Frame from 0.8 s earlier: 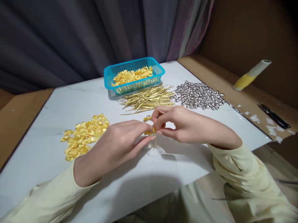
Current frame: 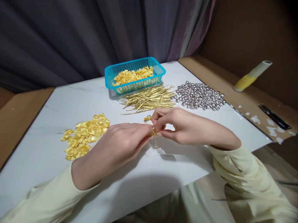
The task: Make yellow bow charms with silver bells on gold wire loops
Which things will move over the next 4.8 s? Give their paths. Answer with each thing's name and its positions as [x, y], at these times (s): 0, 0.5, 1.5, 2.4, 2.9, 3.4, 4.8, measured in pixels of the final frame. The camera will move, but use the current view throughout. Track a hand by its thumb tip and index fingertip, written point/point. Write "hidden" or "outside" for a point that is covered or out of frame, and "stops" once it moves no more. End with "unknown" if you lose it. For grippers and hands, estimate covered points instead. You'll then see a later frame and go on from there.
gold wire loop with yellow bow and silver bell: [155, 134] [155, 135] [155, 137] [157, 140] [158, 139] [158, 140] [151, 152]
left hand: [152, 138]/[151, 136] [149, 137]/[151, 137] [150, 137]/[153, 139] [155, 136]/[150, 144] [158, 135]/[153, 142] [155, 141]/[151, 149] [146, 152]/[145, 166]
right hand: [163, 131]/[159, 140] [162, 132]/[160, 141] [161, 132]/[157, 140] [164, 134]/[161, 140] [163, 132]/[159, 139] [165, 135]/[161, 141] [155, 152]/[153, 155]

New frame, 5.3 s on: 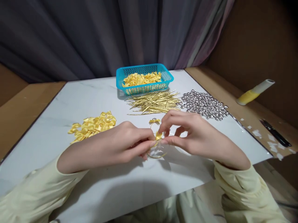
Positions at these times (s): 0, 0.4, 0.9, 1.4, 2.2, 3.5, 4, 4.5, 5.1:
gold wire loop with yellow bow and silver bell: [157, 144] [158, 145] [157, 147] [157, 147] [156, 149] [162, 140] stops
left hand: [156, 145]/[152, 157] [155, 146]/[150, 156] [154, 146]/[149, 155] [153, 148]/[148, 157] [152, 151]/[150, 163] [153, 135]/[155, 143] [159, 144]/[158, 144] [159, 146]/[159, 145] [158, 143]/[161, 139]
right hand: [161, 139]/[162, 138] [165, 142]/[161, 146] [161, 146]/[159, 152] [161, 147]/[159, 154] [164, 148]/[159, 155] [167, 138]/[167, 146] [169, 137]/[169, 147] [173, 139]/[171, 150] [171, 138]/[169, 149]

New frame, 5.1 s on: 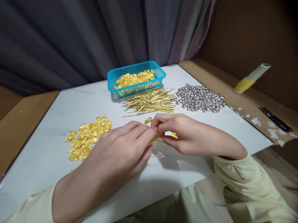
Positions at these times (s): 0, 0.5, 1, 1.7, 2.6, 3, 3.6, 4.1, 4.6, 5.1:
gold wire loop with yellow bow and silver bell: [155, 143] [155, 142] [157, 144] [156, 145] [158, 139] [157, 140] [158, 143] [159, 143] [159, 141] [160, 146]
left hand: [150, 145]/[153, 140] [150, 141]/[153, 137] [151, 138]/[150, 141] [149, 140]/[150, 144] [152, 134]/[150, 142] [146, 138]/[151, 144] [156, 146]/[153, 149] [154, 141]/[152, 148] [154, 142]/[154, 151] [157, 150]/[156, 158]
right hand: [163, 138]/[162, 149] [162, 137]/[158, 147] [160, 137]/[157, 147] [159, 138]/[156, 148] [166, 135]/[163, 146] [166, 135]/[162, 146] [165, 139]/[161, 148] [167, 138]/[162, 147] [164, 136]/[162, 141] [169, 145]/[161, 143]

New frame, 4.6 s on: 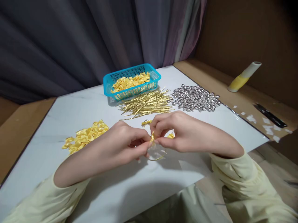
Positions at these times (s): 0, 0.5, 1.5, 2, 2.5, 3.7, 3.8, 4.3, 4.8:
gold wire loop with yellow bow and silver bell: [154, 145] [155, 150] [154, 159] [154, 155] [155, 150] [128, 146] [128, 146] [131, 143] [133, 149]
thin gold wire tie: hidden hidden hidden hidden hidden hidden hidden [146, 176] [139, 178]
left hand: [149, 146]/[150, 155] [152, 154]/[151, 163] [147, 160]/[148, 171] [148, 155]/[146, 167] [149, 150]/[151, 157] [124, 147]/[122, 159] [123, 147]/[121, 159] [128, 153]/[122, 164] [124, 155]/[122, 170]
right hand: [160, 140]/[157, 145] [164, 149]/[156, 147] [165, 157]/[160, 167] [163, 152]/[160, 164] [164, 149]/[157, 158] [152, 168]/[153, 173] [159, 163]/[154, 161] [138, 152]/[137, 146] [136, 163]/[141, 175]

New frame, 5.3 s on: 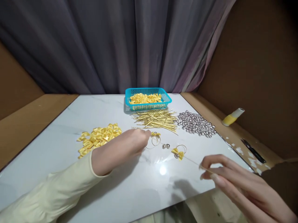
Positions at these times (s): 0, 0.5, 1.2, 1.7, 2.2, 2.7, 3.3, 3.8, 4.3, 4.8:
gold wire loop with yellow bow and silver bell: [150, 141] [153, 145] [154, 152] [156, 167] [158, 170] [158, 171] [160, 170] [160, 165] stops
thin gold wire tie: [199, 165] [227, 140] [189, 153] [166, 162] [168, 173] [167, 174] [168, 171] [167, 163] stops
left hand: [142, 141]/[141, 148] [146, 145]/[144, 152] [153, 152]/[148, 161] [154, 166]/[149, 176] [157, 167]/[151, 178] [159, 167]/[151, 177] [161, 167]/[153, 177] [160, 162]/[152, 173] [157, 163]/[151, 173] [152, 164]/[149, 174]
right hand: [214, 180]/[210, 192] [225, 150]/[230, 127] [159, 178]/[153, 174] [178, 166]/[176, 174] [177, 176]/[173, 183] [176, 175]/[171, 180] [171, 168]/[169, 177] [173, 167]/[172, 173] [171, 166]/[169, 172] [172, 167]/[172, 176]

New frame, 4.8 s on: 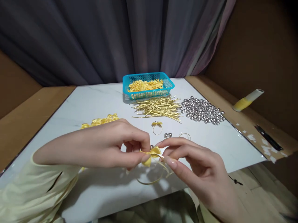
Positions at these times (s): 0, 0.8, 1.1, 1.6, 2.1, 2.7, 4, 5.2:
gold wire loop with yellow bow and silver bell: [152, 160] [154, 161] [153, 157] [157, 151] [158, 149] [157, 149] [158, 150] [164, 148]
thin gold wire tie: [160, 157] [158, 153] [160, 148] [161, 141] [166, 144] [165, 144] [166, 144] [170, 143]
left hand: [145, 158]/[141, 169] [148, 156]/[142, 166] [151, 151]/[147, 160] [154, 147]/[153, 153] [157, 146]/[149, 155] [159, 147]/[151, 155] [158, 150]/[151, 154] [161, 145]/[157, 150]
right hand: [168, 160]/[168, 171] [165, 153]/[161, 164] [169, 150]/[164, 157] [171, 144]/[167, 150] [180, 153]/[180, 167] [173, 149]/[170, 158] [173, 150]/[171, 156] [176, 144]/[172, 150]

